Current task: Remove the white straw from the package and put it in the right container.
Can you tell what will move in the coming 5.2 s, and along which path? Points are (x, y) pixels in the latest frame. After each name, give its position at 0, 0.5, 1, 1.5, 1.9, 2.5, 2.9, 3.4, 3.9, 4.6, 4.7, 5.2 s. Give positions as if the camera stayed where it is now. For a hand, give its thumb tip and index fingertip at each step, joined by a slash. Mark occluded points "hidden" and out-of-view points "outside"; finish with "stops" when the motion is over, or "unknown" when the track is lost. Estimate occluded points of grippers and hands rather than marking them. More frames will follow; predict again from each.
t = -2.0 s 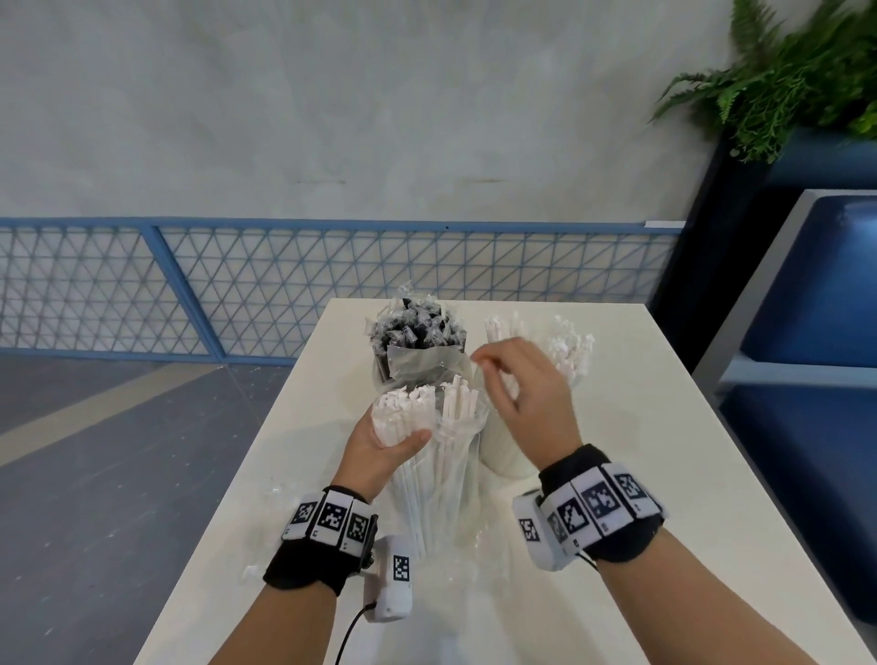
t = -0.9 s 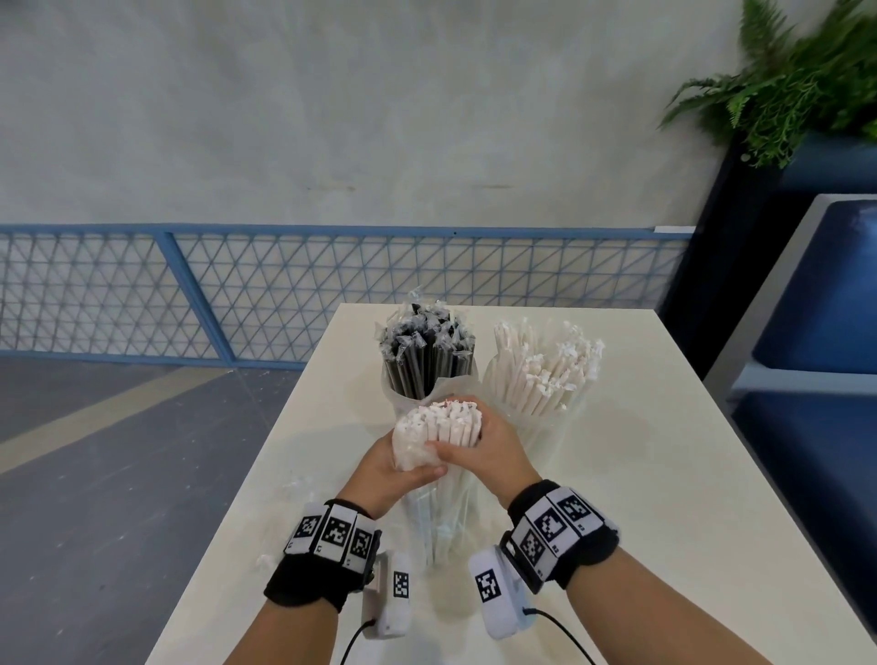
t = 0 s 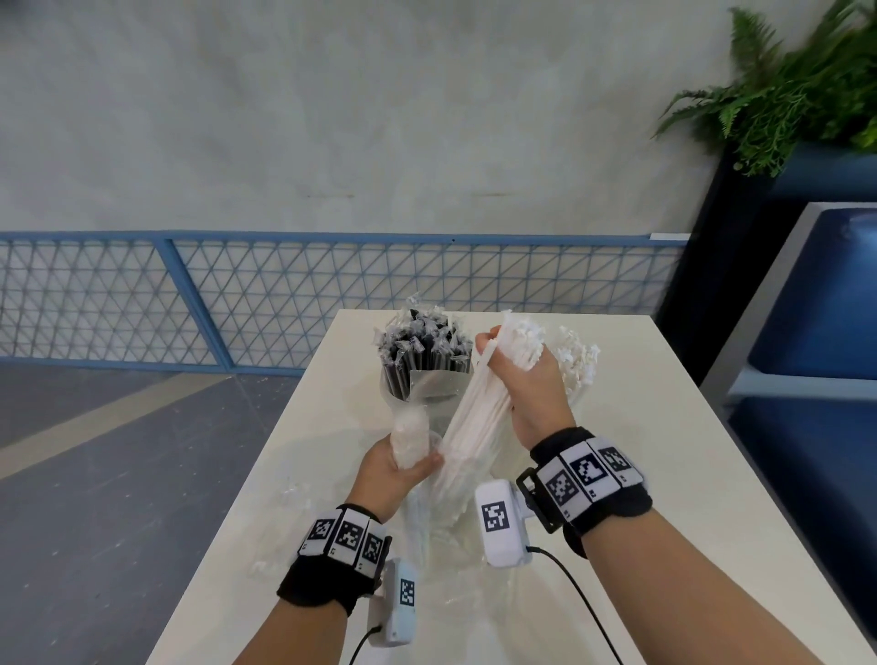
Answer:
clear plastic straw package: (436, 487) (441, 484) (441, 487) (441, 485) (453, 470) (453, 475) stops
bunch of white wrapped straws: (486, 398) (487, 389) (537, 367) (563, 363) (604, 303) (547, 330) (521, 358) (537, 371) (527, 364) stops
left hand: (438, 455)/(436, 445) (439, 457)/(436, 444) (433, 450)/(423, 430) (429, 449)/(419, 429) (438, 435)/(427, 416) (439, 442)/(431, 420) (440, 440)/(431, 416) (439, 441)/(433, 424) stops
right hand: (474, 337)/(487, 328) (468, 347)/(473, 344) (576, 293)/(582, 296) (553, 322)/(560, 324) (568, 284)/(575, 284) (524, 310)/(544, 280) (502, 326)/(496, 326) (503, 385)/(584, 317) (537, 367)/(542, 349) (531, 335)/(568, 291) (538, 331)/(567, 289) (541, 345)/(547, 323)

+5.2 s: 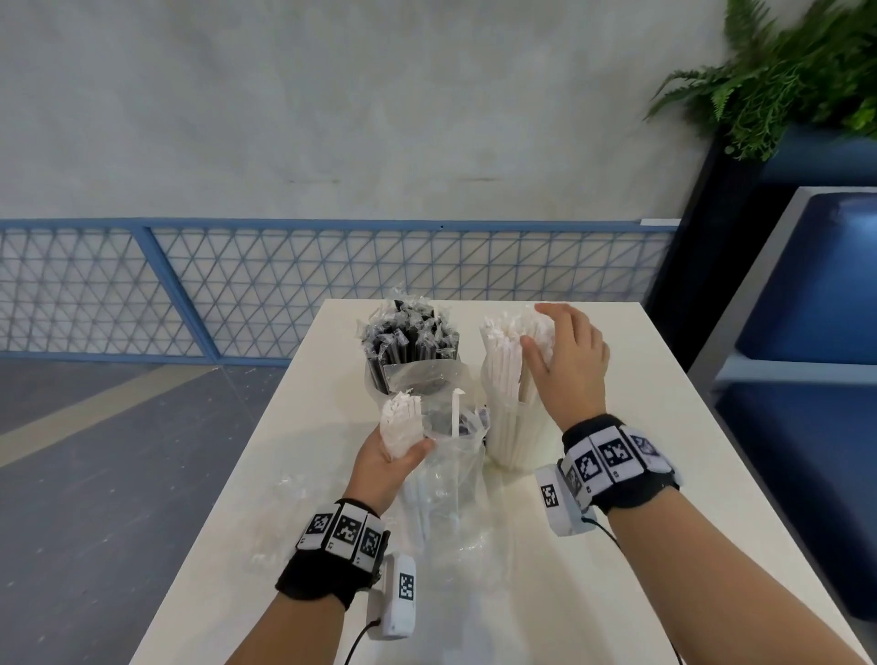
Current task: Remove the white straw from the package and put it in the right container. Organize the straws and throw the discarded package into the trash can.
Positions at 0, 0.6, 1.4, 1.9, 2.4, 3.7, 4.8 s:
clear plastic straw package: (444, 473) (437, 507) (440, 467) (446, 456) (422, 446) (370, 415) (421, 504)
bunch of white wrapped straws: (517, 363) (535, 366) stops
handful of white wrapped straws: (403, 429) (425, 440) (460, 426) (508, 384) (615, 327) hidden hidden
left hand: (428, 439)/(422, 422) (455, 481)/(428, 406) (467, 495)/(467, 464) (467, 460)/(459, 432) (425, 437)/(421, 432) (382, 418)/(395, 418) (339, 456)/(331, 482)
right hand: (531, 337)/(536, 314) (423, 439)/(423, 404) (440, 390)/(446, 399) (526, 319)/(522, 331) (662, 255)/(641, 273) (501, 426)/(523, 388) (497, 457)/(488, 466)

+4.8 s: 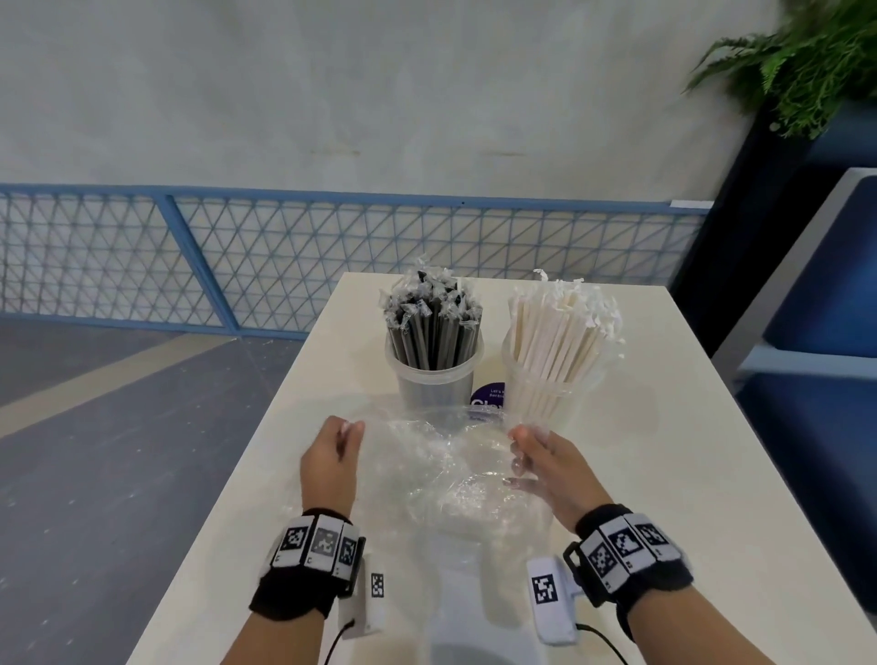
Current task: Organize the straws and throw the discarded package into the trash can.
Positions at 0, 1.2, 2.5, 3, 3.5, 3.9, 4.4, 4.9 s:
clear plastic straw package: (438, 473) (428, 503) (444, 519) (491, 509) stops
bunch of white wrapped straws: (559, 343) (559, 343) (559, 343) (559, 343) (564, 329) (580, 308) (566, 334) (578, 311)
left hand: (358, 423)/(350, 447) (362, 429)/(351, 431) (418, 552)/(409, 467) (562, 393)/(500, 317) (576, 383)/(539, 337) (588, 321)/(553, 274) (575, 388)/(546, 315) (589, 331)/(556, 287)
right hand: (515, 431)/(506, 440) (477, 548)/(463, 501) (477, 570)/(495, 494) (574, 380)/(628, 334) (550, 364)/(577, 293) (582, 297)/(607, 260) (560, 381)/(587, 287) (574, 303)/(590, 274)

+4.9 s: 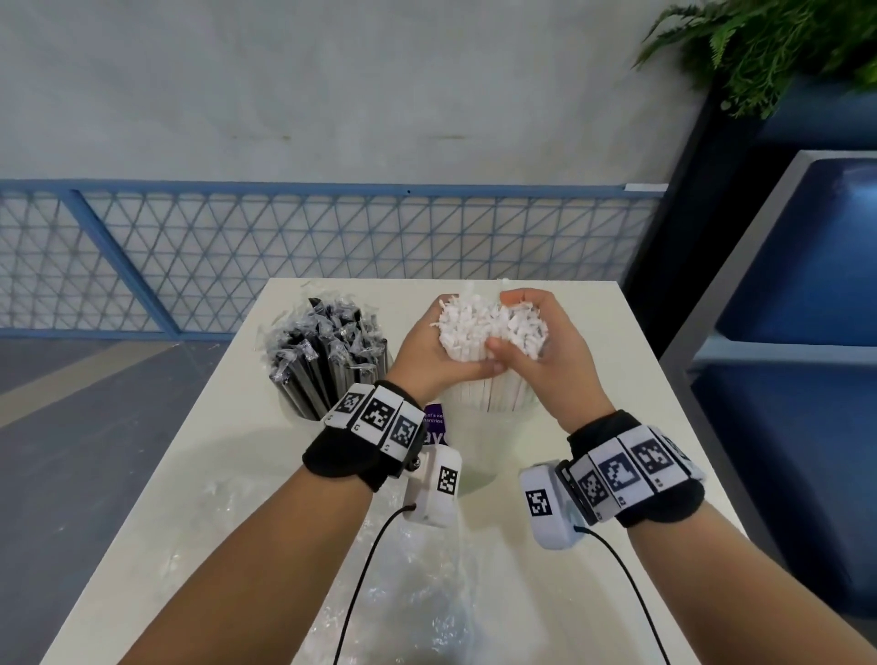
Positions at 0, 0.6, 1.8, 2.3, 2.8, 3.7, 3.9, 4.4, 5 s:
clear plastic straw package: (404, 583) (404, 583) (353, 605) (259, 530) (195, 480) (416, 476) (432, 499) (673, 635) hidden
bunch of white wrapped straws: (491, 350) (494, 366) (493, 374) stops
left hand: (506, 371)/(474, 313) (493, 384)/(476, 336) (331, 618)/(353, 521) (241, 587)/(187, 510) (209, 581)/(221, 526) (349, 545)/(375, 506) (380, 575)/(390, 454) (608, 593)/(610, 614) unknown
right hand: (487, 339)/(505, 302) (501, 374)/(516, 327) (348, 592)/(357, 534) (306, 548)/(313, 536) (258, 586)/(296, 491) (467, 500)/(463, 496) (457, 575)/(488, 470) outside/(715, 573) unknown

